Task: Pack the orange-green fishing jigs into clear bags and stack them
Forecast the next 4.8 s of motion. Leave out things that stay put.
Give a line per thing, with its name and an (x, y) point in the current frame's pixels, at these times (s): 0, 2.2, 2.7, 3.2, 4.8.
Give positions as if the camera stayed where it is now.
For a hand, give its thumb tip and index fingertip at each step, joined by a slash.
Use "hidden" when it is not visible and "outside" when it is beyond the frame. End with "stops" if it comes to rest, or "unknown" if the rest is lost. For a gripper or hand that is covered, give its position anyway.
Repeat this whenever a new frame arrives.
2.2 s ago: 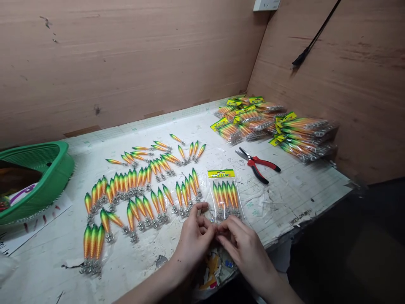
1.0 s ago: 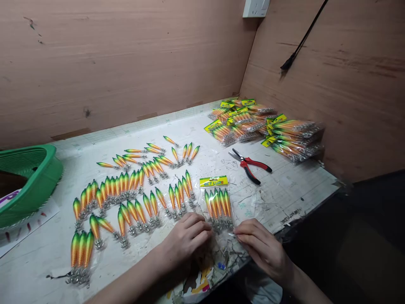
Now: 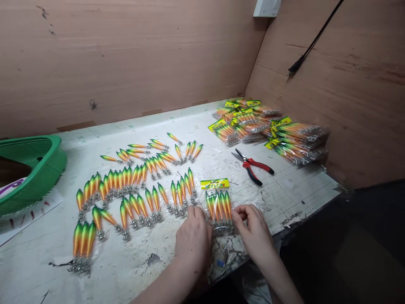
clear jig bag with yellow header: (218, 206) (263, 157) stops
clear jig bag with yellow header: hidden hidden (49, 217) (117, 203) (125, 231)
orange-green fishing jig: (191, 180) (191, 180) (191, 181) (146, 241) (131, 217)
right hand: (232, 210)/(235, 216) (203, 211)/(200, 203) (194, 193)/(188, 193) (154, 284)/(133, 287) (192, 215)/(186, 207)

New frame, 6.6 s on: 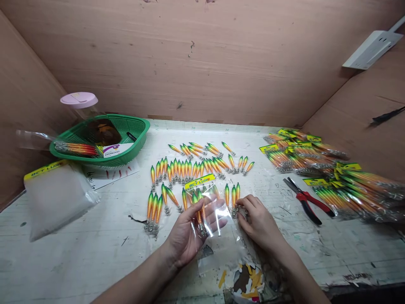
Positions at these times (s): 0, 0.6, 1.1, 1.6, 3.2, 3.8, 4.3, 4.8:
orange-green fishing jig: (238, 193) (250, 187) (223, 229) (220, 229) (208, 208) stops
orange-green fishing jig: (234, 197) (234, 197) (234, 197) (234, 197) (224, 227) (213, 205) stops
orange-green fishing jig: (227, 195) (227, 195) (227, 195) (227, 195) (227, 195) (227, 195) (230, 195) (231, 231)
left hand: (204, 199)/(214, 197) (206, 199)/(214, 196) (206, 201)/(215, 199) (207, 201)/(216, 199) (210, 206)/(216, 205) (211, 207)/(220, 206) (206, 204)/(213, 202) (210, 206)/(217, 204)
right hand: (241, 212)/(236, 208) (252, 206)/(247, 204) (237, 265)/(228, 263) (236, 265)/(227, 257) (240, 259)/(227, 245) (235, 235)/(240, 248) (236, 214)/(230, 213) (246, 264)/(235, 256)

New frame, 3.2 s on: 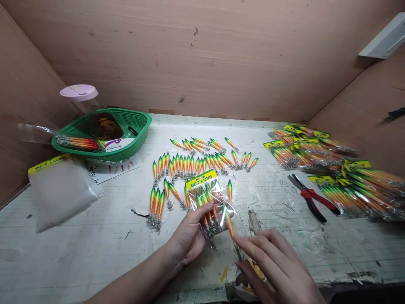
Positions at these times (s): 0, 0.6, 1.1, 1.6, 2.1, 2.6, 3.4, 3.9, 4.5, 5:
clear jig bag with yellow header: (209, 205) (209, 205) (206, 205) (208, 205) (209, 205) (210, 207) (252, 215) (248, 212) (246, 213) (251, 215)
orange-green fishing jig: (201, 209) (201, 209) (198, 208) (199, 209) (199, 208) (199, 211) (242, 211) (239, 210) (237, 211) (237, 213)
orange-green fishing jig: (206, 207) (206, 207) (203, 206) (204, 206) (204, 206) (205, 209) (246, 211) (244, 210) (242, 212) (242, 213)
orange-green fishing jig: (211, 204) (211, 204) (208, 202) (210, 203) (209, 204) (210, 207) (251, 212) (248, 210) (247, 212) (247, 213)
orange-green fishing jig: (229, 224) (217, 201) (214, 199) (215, 199) (215, 200) (216, 204) (257, 212) (253, 210) (252, 212) (253, 214)
orange-green fishing jig: (230, 190) (230, 190) (233, 192) (235, 228) (225, 210) (225, 207) (262, 212) (258, 211) (256, 212) (258, 214)
left hand: (213, 202)/(220, 201) (215, 203)/(223, 203) (209, 199)/(216, 198) (213, 202)/(220, 200) (216, 202)/(223, 204) (220, 204)/(225, 206) (267, 245)/(245, 222) (252, 243)/(241, 224) (233, 237)/(228, 218) (245, 242)/(245, 247)
right hand: (244, 256)/(231, 242) (239, 231)/(244, 244) (239, 210)/(233, 209) (250, 261)/(239, 253) (246, 248)/(240, 247) (247, 243)/(245, 248) (276, 241)/(270, 246) (243, 247)/(245, 254) (346, 255)/(339, 252) (282, 261)/(267, 257)

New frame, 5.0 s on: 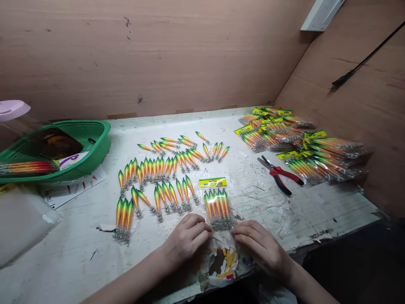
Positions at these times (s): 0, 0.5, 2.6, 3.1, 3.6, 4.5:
clear jig bag with yellow header: (216, 205) (220, 208) (288, 168) stops
clear jig bag with yellow header: hidden hidden outside (70, 242) (139, 225) (139, 206)
empty clear bag with yellow header: hidden hidden outside (79, 229) (74, 232) (74, 232)
orange-green fishing jig: (190, 187) (190, 187) (190, 187) (190, 187) (190, 187) (173, 223)
left hand: (209, 234)/(212, 238) (206, 222)/(205, 213) outside (36, 274)/(22, 290) (137, 259)/(151, 246) (142, 194)/(148, 199)
right hand: (246, 243)/(233, 242) (236, 221)/(235, 230) (231, 220)/(226, 213) (206, 237)/(204, 233) (160, 258)/(161, 250) (186, 259)/(167, 259)

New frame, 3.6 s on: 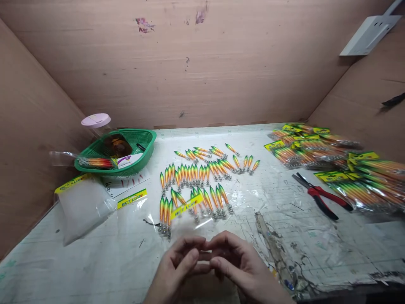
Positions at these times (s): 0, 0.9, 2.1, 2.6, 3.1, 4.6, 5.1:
clear jig bag with yellow header: (191, 221) (189, 205) (197, 208) (193, 206) (193, 203) (190, 202) (194, 203)
orange-green fishing jig: (224, 196) (218, 227) (199, 209) (187, 201) (191, 203) (186, 202) (190, 205)
orange-green fishing jig: (219, 198) (219, 198) (219, 198) (221, 195) (215, 240) (191, 199) (196, 202)
orange-green fishing jig: (214, 198) (214, 198) (214, 198) (214, 198) (214, 198) (231, 239) (203, 200)
left hand: (198, 249)/(201, 243) (195, 194)/(194, 200) (200, 199)/(206, 198) (185, 191)/(195, 189) (191, 194)/(199, 193) (187, 192)/(194, 189) (193, 195)/(202, 193)
right hand: (214, 255)/(209, 249) (239, 260)/(223, 256) (226, 240)/(212, 234) (226, 212)/(221, 214) (226, 267)/(216, 261) (256, 279)/(244, 264) (219, 224)/(206, 217)

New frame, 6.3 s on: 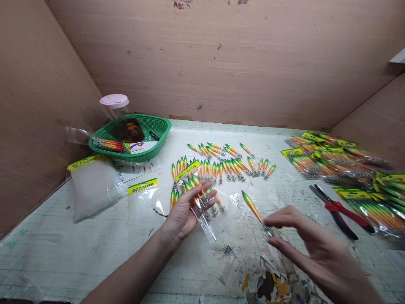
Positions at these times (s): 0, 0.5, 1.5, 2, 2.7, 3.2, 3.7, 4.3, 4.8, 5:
clear jig bag with yellow header: (197, 197) (204, 197) (206, 198) (196, 195) (201, 198) (206, 198) (231, 217) (239, 219) stops
orange-green fishing jig: (190, 196) (195, 200) (197, 200) (188, 196) (193, 198) (197, 201) (221, 212) (230, 216) (228, 222) (227, 223)
orange-green fishing jig: (195, 193) (200, 197) (202, 197) (192, 193) (198, 195) (202, 198) (226, 211) (235, 216) (233, 221) (232, 221)
orange-green fishing jig: (199, 191) (206, 195) (207, 195) (196, 189) (202, 193) (207, 196) (232, 211) (242, 216) (240, 220) (239, 221)
orange-green fishing jig: (252, 208) (217, 200) (217, 198) (200, 187) (206, 190) (212, 194) (236, 210) (245, 216) (243, 220) (242, 221)
orange-green fishing jig: (217, 199) (217, 199) (217, 199) (217, 199) (224, 210) (220, 198) (243, 213) (250, 218) (248, 220) (247, 220)
left hand: (202, 187)/(204, 181) (207, 193)/(212, 189) (211, 196)/(215, 193) (199, 184)/(203, 182) (207, 192)/(209, 189) (217, 197)/(216, 197) (246, 219)/(239, 215) (238, 252)/(251, 228) (234, 251)/(220, 230) (233, 251)/(219, 230)
right hand: (271, 239)/(265, 227) (230, 223)/(219, 214) (235, 218)/(232, 223) (235, 207)/(228, 207) (242, 239)/(232, 227) (237, 223)/(236, 230) (259, 246)/(253, 247) (259, 245)/(255, 251) (235, 266)/(232, 272) (233, 265)/(233, 275)

